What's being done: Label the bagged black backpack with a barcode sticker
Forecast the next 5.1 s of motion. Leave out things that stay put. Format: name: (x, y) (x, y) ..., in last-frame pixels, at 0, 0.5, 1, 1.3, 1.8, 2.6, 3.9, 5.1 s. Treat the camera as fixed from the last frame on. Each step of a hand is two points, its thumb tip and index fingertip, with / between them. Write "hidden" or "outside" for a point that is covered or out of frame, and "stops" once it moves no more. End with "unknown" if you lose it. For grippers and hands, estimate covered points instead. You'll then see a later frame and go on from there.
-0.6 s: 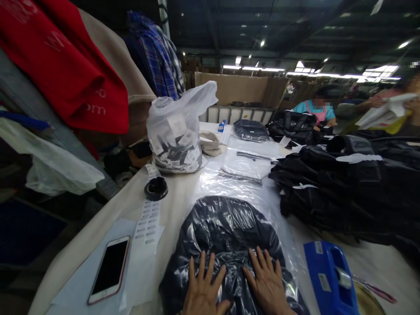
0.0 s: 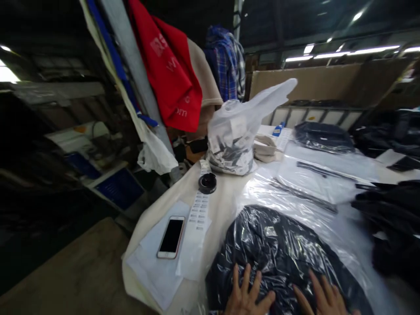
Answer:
small white barcode sticker: hidden hidden hidden hidden hidden (199, 217) (254, 263) (284, 247)
left hand: (264, 310)/(272, 293) (226, 267)/(224, 251) (193, 229)/(190, 229) (197, 226)/(198, 228) (195, 225)/(200, 220) (194, 227)/(197, 224) (252, 258)/(249, 265) (283, 244)/(280, 245)

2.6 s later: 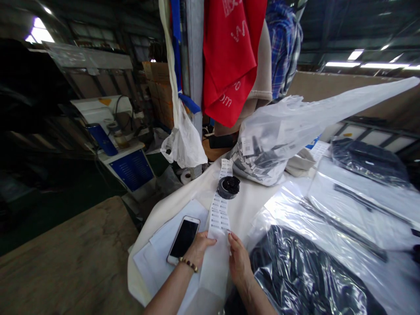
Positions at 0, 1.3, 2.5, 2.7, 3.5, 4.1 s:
small white barcode sticker: (225, 230) outside (311, 294) (309, 291) (309, 290) (307, 288)
left hand: (219, 243)/(221, 238) outside (327, 292)/(323, 292) (325, 289)/(320, 288) (323, 288)/(317, 287) (321, 289)/(314, 287)
right hand: (229, 235)/(227, 232) outside outside/(307, 310) outside/(307, 307) outside/(306, 305) outside/(308, 303)

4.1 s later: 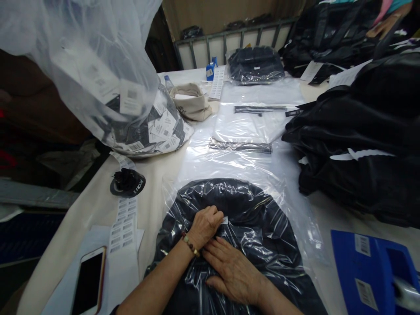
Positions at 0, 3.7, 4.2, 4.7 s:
black backpack in clear plastic bag: (231, 251) (231, 251) outside outside
small white barcode sticker: (224, 220) outside stops
right hand: (206, 285)/(199, 252) outside unknown

